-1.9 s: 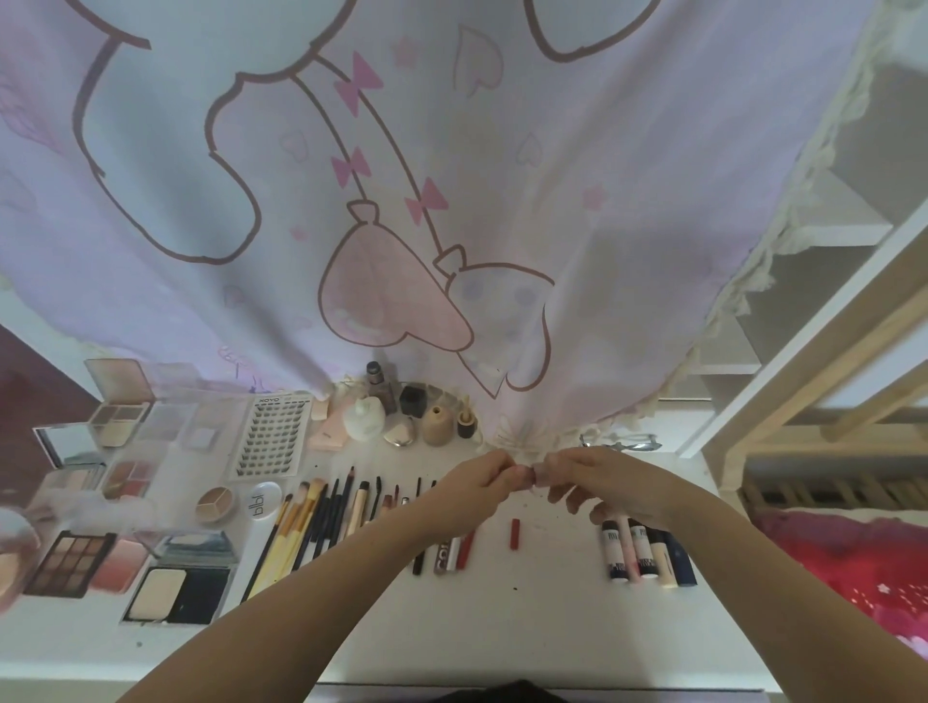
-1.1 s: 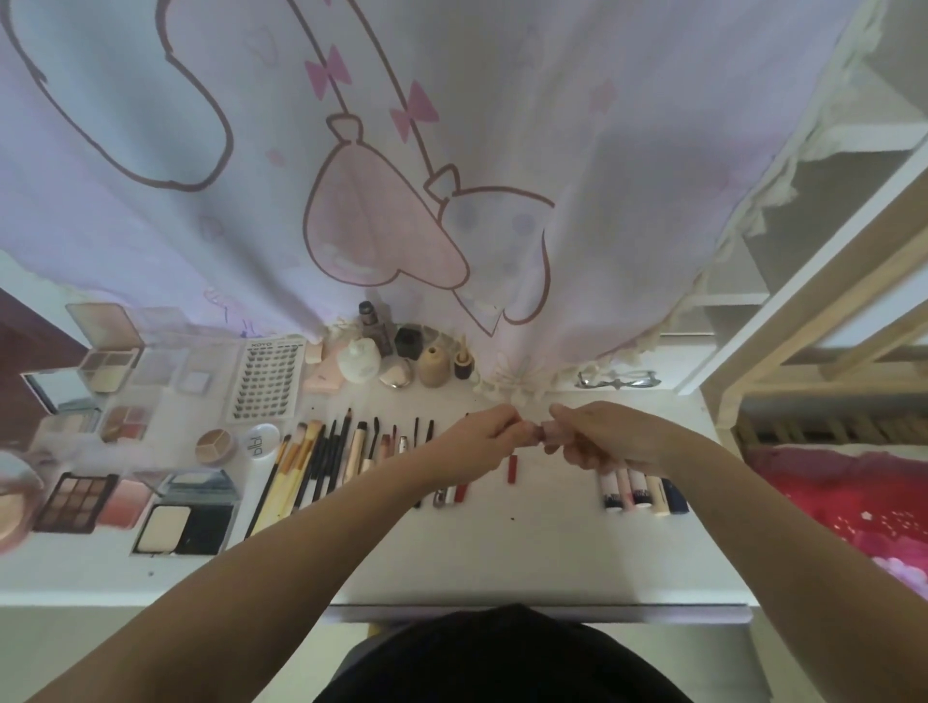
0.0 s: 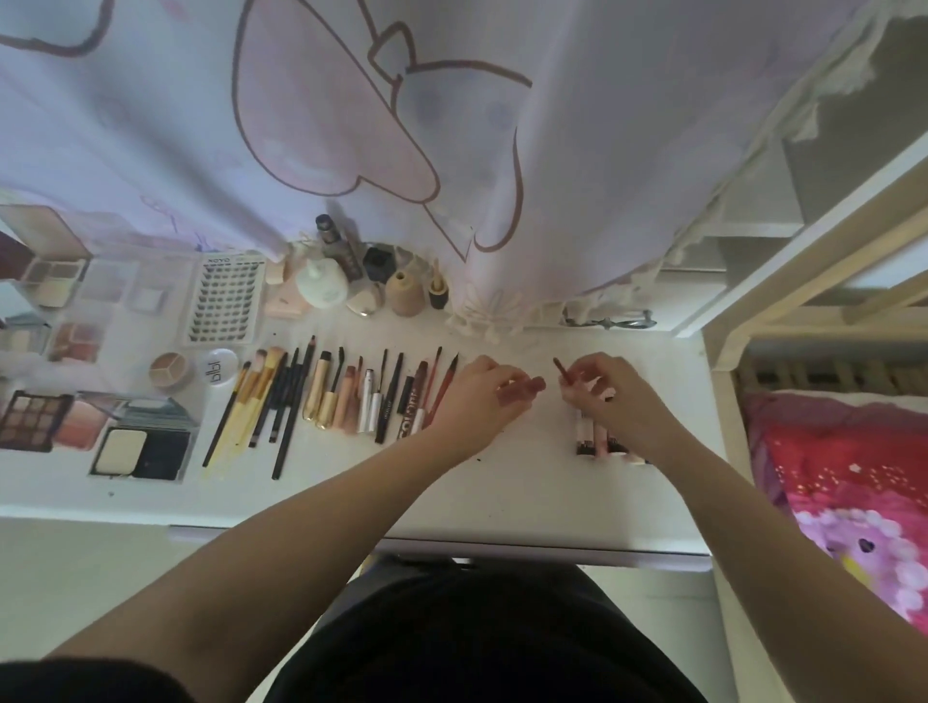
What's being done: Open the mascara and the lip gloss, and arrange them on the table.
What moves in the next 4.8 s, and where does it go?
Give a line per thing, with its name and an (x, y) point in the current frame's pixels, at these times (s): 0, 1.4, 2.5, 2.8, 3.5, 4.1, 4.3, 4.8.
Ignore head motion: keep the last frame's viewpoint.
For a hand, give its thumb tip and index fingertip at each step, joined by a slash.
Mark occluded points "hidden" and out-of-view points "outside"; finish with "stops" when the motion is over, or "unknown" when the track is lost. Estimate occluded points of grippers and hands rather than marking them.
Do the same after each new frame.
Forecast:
rosy pink lip gloss bottle: (523, 388) (518, 366) stops
pink lip gloss applicator cap: (570, 380) (542, 366) stops
white labelled lip tint tube: (584, 435) (544, 425) (467, 453) (480, 471) (496, 495) (512, 422) (512, 398) (479, 392)
black lip tint applicator cap: hidden (565, 423) (487, 453) (503, 474) (521, 501) (575, 413) (553, 396) (509, 398)
left hand: (528, 397)/(525, 379) (539, 426)/(527, 421) (473, 448)/(472, 447) (482, 467)/(477, 468) (501, 492)/(496, 494) (525, 429)/(521, 419) (517, 399)/(509, 388) (481, 391)/(472, 374)
right hand: (561, 384)/(565, 377) (544, 392)/(557, 436) (482, 435)/(483, 456) (497, 459)/(495, 470) (515, 477)/(509, 501) (571, 413)/(560, 411) (549, 401)/(548, 387) (506, 407)/(509, 381)

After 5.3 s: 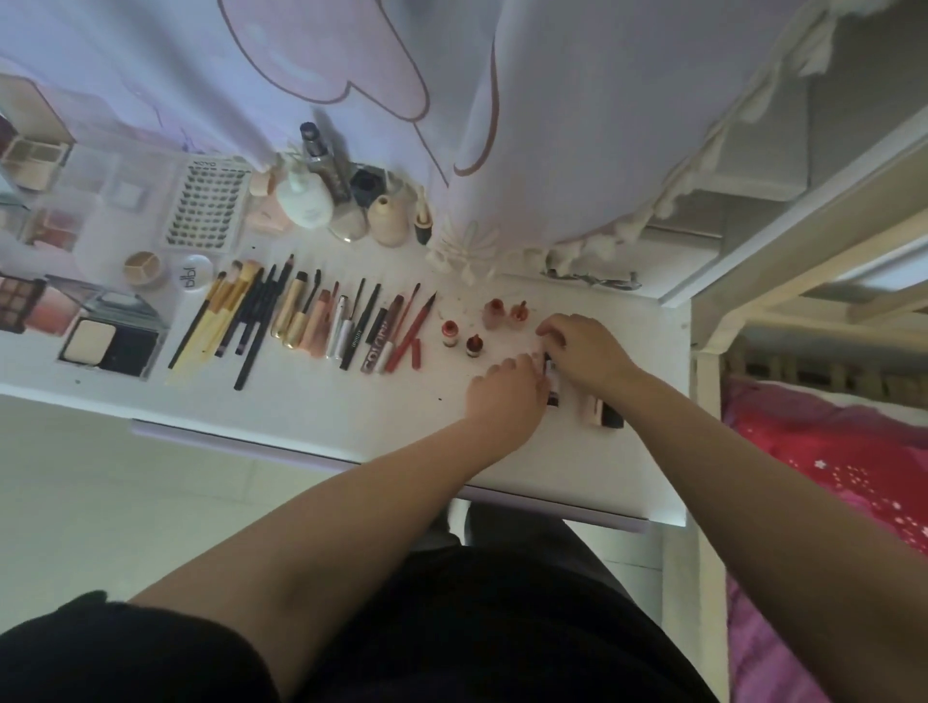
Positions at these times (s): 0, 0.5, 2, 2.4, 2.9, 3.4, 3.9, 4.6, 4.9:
slim pink lipstick: (538, 362) (530, 381) (431, 368) stops
peach-pink lipstick cap: hidden (549, 378) (464, 374) stops
white labelled lip tint tube: (552, 386) (552, 386) (552, 386) (544, 390) (533, 395) (515, 414) (482, 430) (539, 441) (533, 411)
black lip tint applicator cap: (552, 357) (552, 357) (552, 357) (550, 362) (547, 368) (534, 406) (507, 423) (575, 438) (618, 382)
left hand: (539, 368)/(523, 366) (535, 384)/(527, 383) (431, 374)/(425, 361) (430, 406)/(420, 400) (532, 399)/(515, 400) (517, 403)/(515, 431) (487, 419)/(483, 442) (545, 435)/(534, 447) (546, 408)/(534, 406)
right hand: (550, 334)/(538, 332) (526, 368)/(542, 397) (463, 373)/(469, 365) (512, 364)/(507, 357) (530, 370)/(539, 385) (523, 390)/(520, 402) (495, 397)/(497, 435) (559, 418)/(571, 452) (618, 390)/(602, 385)

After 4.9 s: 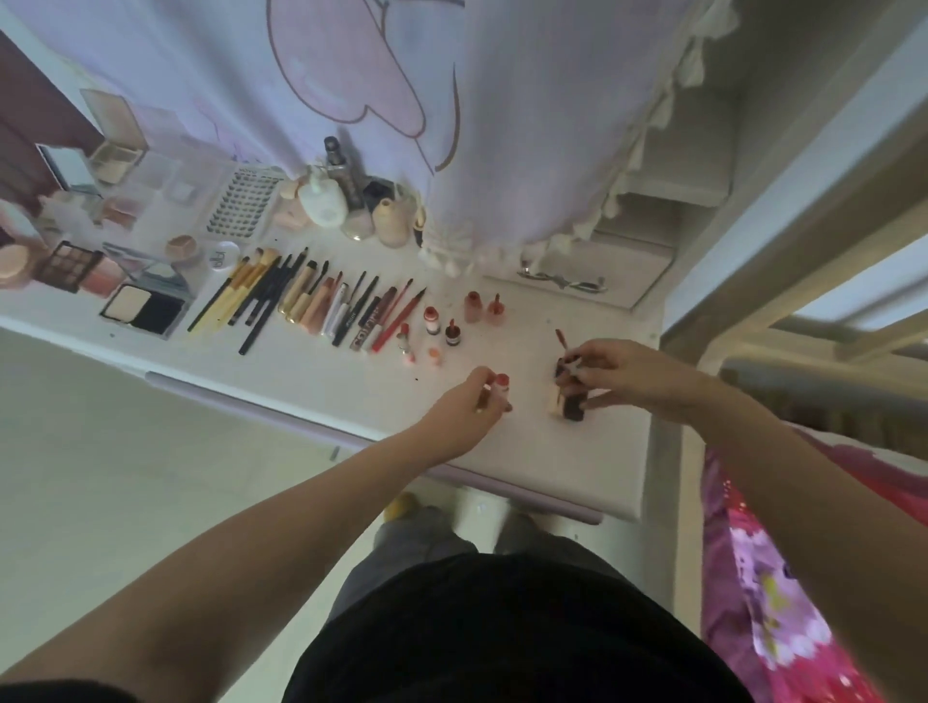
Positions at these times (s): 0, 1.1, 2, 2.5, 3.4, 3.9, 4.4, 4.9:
white labelled lip tint tube: (494, 388) (508, 338) stops
black lip tint applicator cap: (571, 365) (530, 328) stops
peach lip gloss tube: (557, 401) (559, 392) (526, 391) (521, 391) (520, 394) (470, 384) (471, 365) (474, 365)
black applicator cap of peach gloss: (562, 366) (564, 369) (552, 381) (551, 383) (548, 386) (536, 378) (505, 364) (502, 368)
left hand: (506, 387)/(499, 389) (560, 375)/(539, 380) (536, 379)/(524, 393) (533, 379)/(522, 396) (528, 375)/(521, 396) (480, 381)/(473, 383) (476, 361)/(469, 355) (502, 399)/(491, 393)
right hand: (571, 372)/(559, 369) (573, 339)/(557, 338) (540, 366)/(546, 393) (536, 362)/(543, 395) (532, 368)/(538, 400) (530, 373)/(516, 376) (499, 370)/(499, 357) (565, 338)/(572, 329)

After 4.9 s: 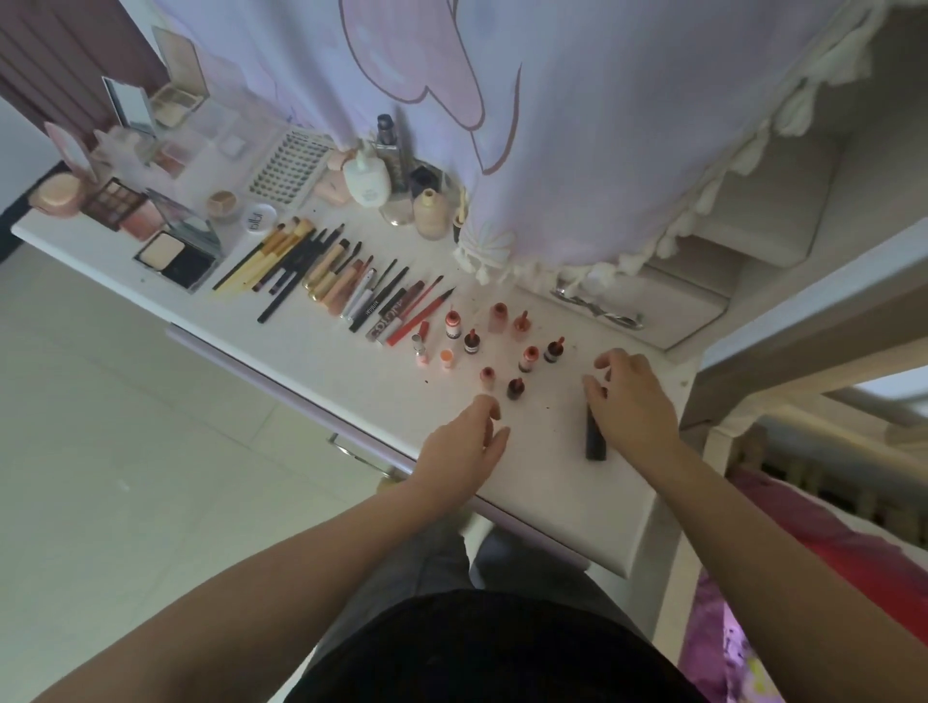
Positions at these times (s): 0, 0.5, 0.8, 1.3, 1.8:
dark navy cosmetic tube: (596, 435) (559, 427) (553, 444) (548, 423) (549, 407)
dark navy tube cap: (594, 416) (590, 441) (586, 466) (605, 406) (576, 381)
left hand: (508, 422)/(498, 412) (580, 437)/(572, 438) (564, 461)/(545, 465) (571, 432)/(564, 416) (561, 413)/(559, 394)
right hand: (588, 371)/(598, 362) (567, 414)/(575, 431) (571, 451)/(592, 479) (594, 416)/(599, 402) (569, 393)/(566, 376)

